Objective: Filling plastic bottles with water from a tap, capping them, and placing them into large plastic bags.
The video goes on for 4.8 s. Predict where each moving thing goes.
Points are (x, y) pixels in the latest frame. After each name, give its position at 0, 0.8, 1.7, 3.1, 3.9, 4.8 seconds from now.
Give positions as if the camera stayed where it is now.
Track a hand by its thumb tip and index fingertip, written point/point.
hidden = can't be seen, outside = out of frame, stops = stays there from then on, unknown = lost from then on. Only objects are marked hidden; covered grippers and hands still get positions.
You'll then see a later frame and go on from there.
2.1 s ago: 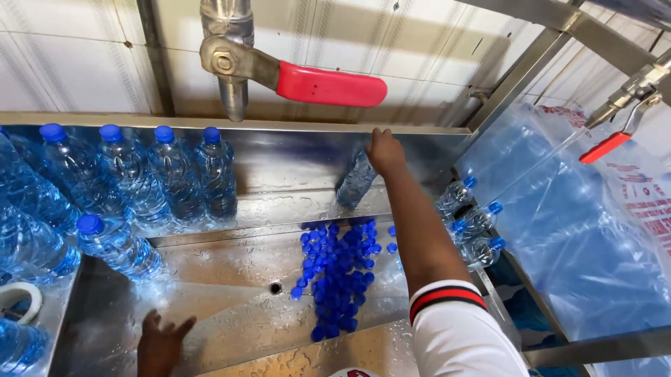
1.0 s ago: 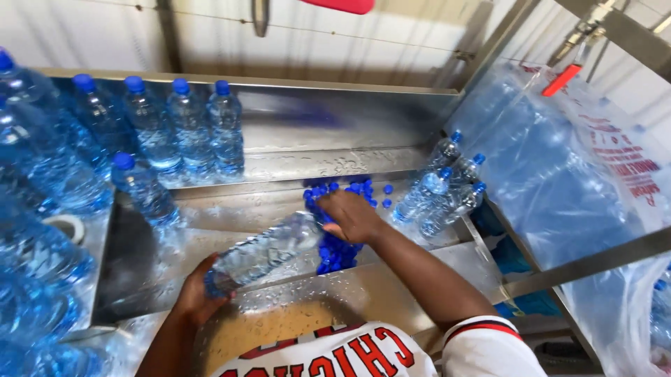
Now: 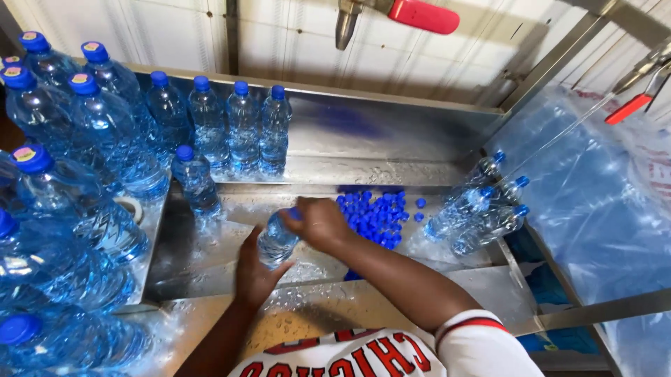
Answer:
clear blue plastic bottle: (278, 239) (216, 233) hidden (198, 207) stops
clear blue plastic bottle: (456, 214) (456, 214) (475, 200) (419, 230) (405, 242) (362, 244)
clear blue plastic bottle: (489, 230) (489, 230) (485, 219) (460, 208) stops
left hand: (293, 265)/(261, 227) (232, 203)/(207, 209) (474, 211)/(451, 187) (408, 240)/(367, 220) (400, 253)/(369, 223) (295, 244)/(307, 245)
right hand: (279, 217)/(300, 222) (461, 245)/(476, 248) (477, 224)/(497, 216) (411, 230)/(406, 226) (374, 226)/(381, 221) (409, 201)/(398, 196)

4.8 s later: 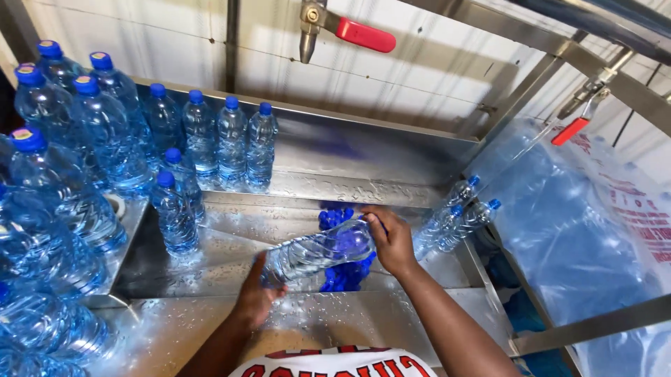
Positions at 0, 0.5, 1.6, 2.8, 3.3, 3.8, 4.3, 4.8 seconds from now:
clear blue plastic bottle: (318, 251) (292, 235) (254, 242) (153, 246) (187, 234) (187, 234) hidden hidden
blue bottle cap: hidden (373, 209) hidden (132, 224) (119, 219) hidden hidden hidden
left hand: (263, 254)/(277, 259) (239, 245)/(240, 237) (244, 286)/(211, 252) (176, 268)/(126, 277) (241, 264)/(223, 258) (255, 222)/(251, 231) (354, 259)/(344, 238) (606, 364)/(616, 357)
right hand: (370, 216)/(362, 211) (370, 215)/(363, 210) (316, 193)/(321, 214) (315, 262)/(311, 252) (303, 273)/(304, 268) (312, 349)/(293, 330) (452, 292)/(459, 274) outside

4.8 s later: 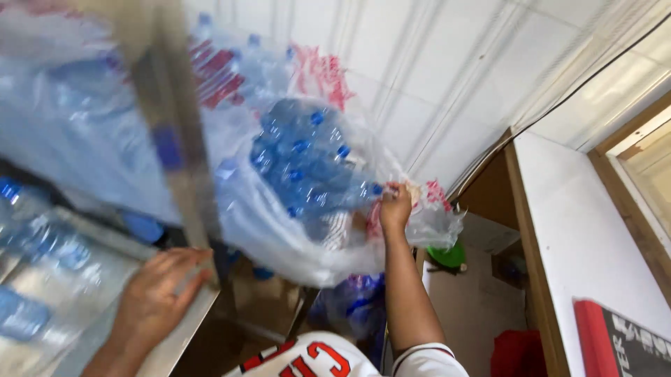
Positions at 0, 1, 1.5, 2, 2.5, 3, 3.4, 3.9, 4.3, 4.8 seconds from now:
clear blue plastic bottle: (341, 194) (393, 177) (476, 50) (120, 163) (58, 271) (93, 253) (81, 261) (86, 246) stops
clear blue plastic bottle: hidden (397, 216) (425, 153) (83, 287) outside outside outside outside (178, 247) (184, 240)
left hand: (206, 273)/(208, 256) (291, 260)/(304, 219) (316, 247)/(307, 193) (93, 341)/(42, 253) outside outside outside outside outside outside
right hand: (388, 189)/(387, 184) (409, 189)/(418, 178) (516, 217)/(523, 170) (314, 204)/(300, 207) (66, 234)/(52, 225) (92, 220)/(60, 216) (48, 232)/(44, 204) outside (156, 273)/(172, 227) (148, 281)/(189, 222)

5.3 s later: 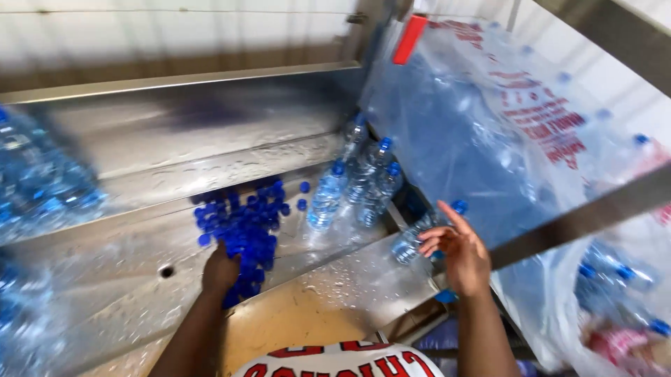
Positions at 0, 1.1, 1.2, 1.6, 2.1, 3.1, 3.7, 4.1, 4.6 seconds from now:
clear blue plastic bottle: (425, 235) (425, 235) (425, 235) (425, 235) (425, 235) (425, 235) (425, 235) (431, 240) (406, 241)
left hand: (241, 253)/(222, 241) (252, 275)/(227, 280) (253, 271)/(234, 277) (229, 276)/(233, 269) (225, 244)/(208, 218) outside outside (132, 274)/(77, 297) (347, 203)/(309, 173)
right hand: (476, 239)/(442, 202) (373, 235)/(381, 186) (395, 208)/(414, 160) (376, 218)/(372, 191) (353, 263)/(336, 262) (258, 269)/(254, 251) (332, 271)/(330, 256) (409, 254)/(450, 253) (401, 248)/(430, 235)

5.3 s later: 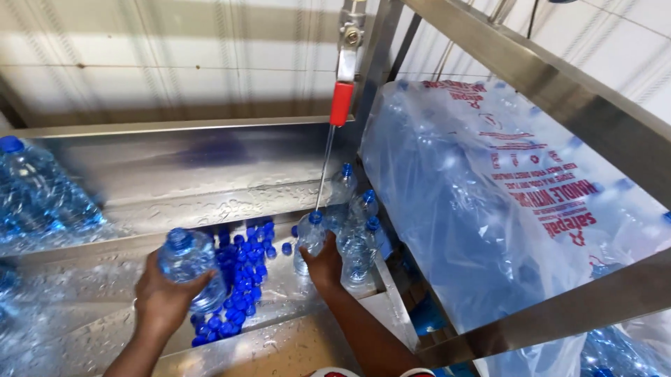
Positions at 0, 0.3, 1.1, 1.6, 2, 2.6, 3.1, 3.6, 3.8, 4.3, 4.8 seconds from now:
clear blue plastic bottle: (192, 269) (135, 319) (116, 350) outside outside outside outside outside outside outside outside
blue bottle cap: hidden hidden (211, 240) (150, 289) (53, 369) hidden hidden (103, 289) (32, 300) outside outside
left hand: (214, 271)/(167, 251) (159, 314)/(107, 305) (159, 351)/(113, 324) (171, 353)/(140, 311) (62, 365)/(126, 356) (61, 361)/(104, 373) outside/(11, 365) outside outside (92, 296)/(57, 303) (54, 259)/(7, 269)
right hand: (300, 247)/(328, 231) (293, 264)/(315, 256) (217, 244)/(231, 241) (119, 335)/(125, 325) (137, 318)/(140, 318) (152, 331)/(139, 325) (165, 268)/(167, 272) (151, 262)/(171, 275) (100, 261)/(113, 278) outside (125, 335)/(127, 294)

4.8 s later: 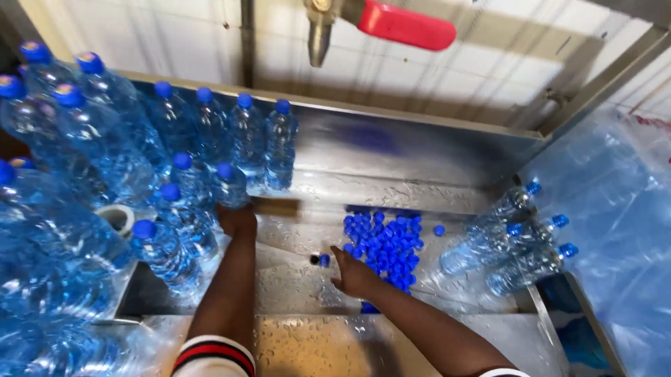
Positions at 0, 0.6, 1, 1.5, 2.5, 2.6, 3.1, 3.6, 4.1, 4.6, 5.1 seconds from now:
clear blue plastic bottle: hidden hidden hidden hidden outside outside outside outside outside outside (581, 315)
left hand: (252, 200)/(220, 199) (235, 242)/(218, 224) (219, 248)/(215, 228) (231, 223)/(248, 205) (342, 273)/(348, 242) (367, 273)/(374, 240) (599, 366)/(633, 348) outside outside outside (609, 370)/(594, 308)
right hand: (332, 282)/(331, 248) (343, 290)/(339, 259) (337, 299)/(330, 273) (344, 302)/(340, 276) (400, 287)/(404, 264) (437, 297)/(450, 268) outside outside outside outside outside

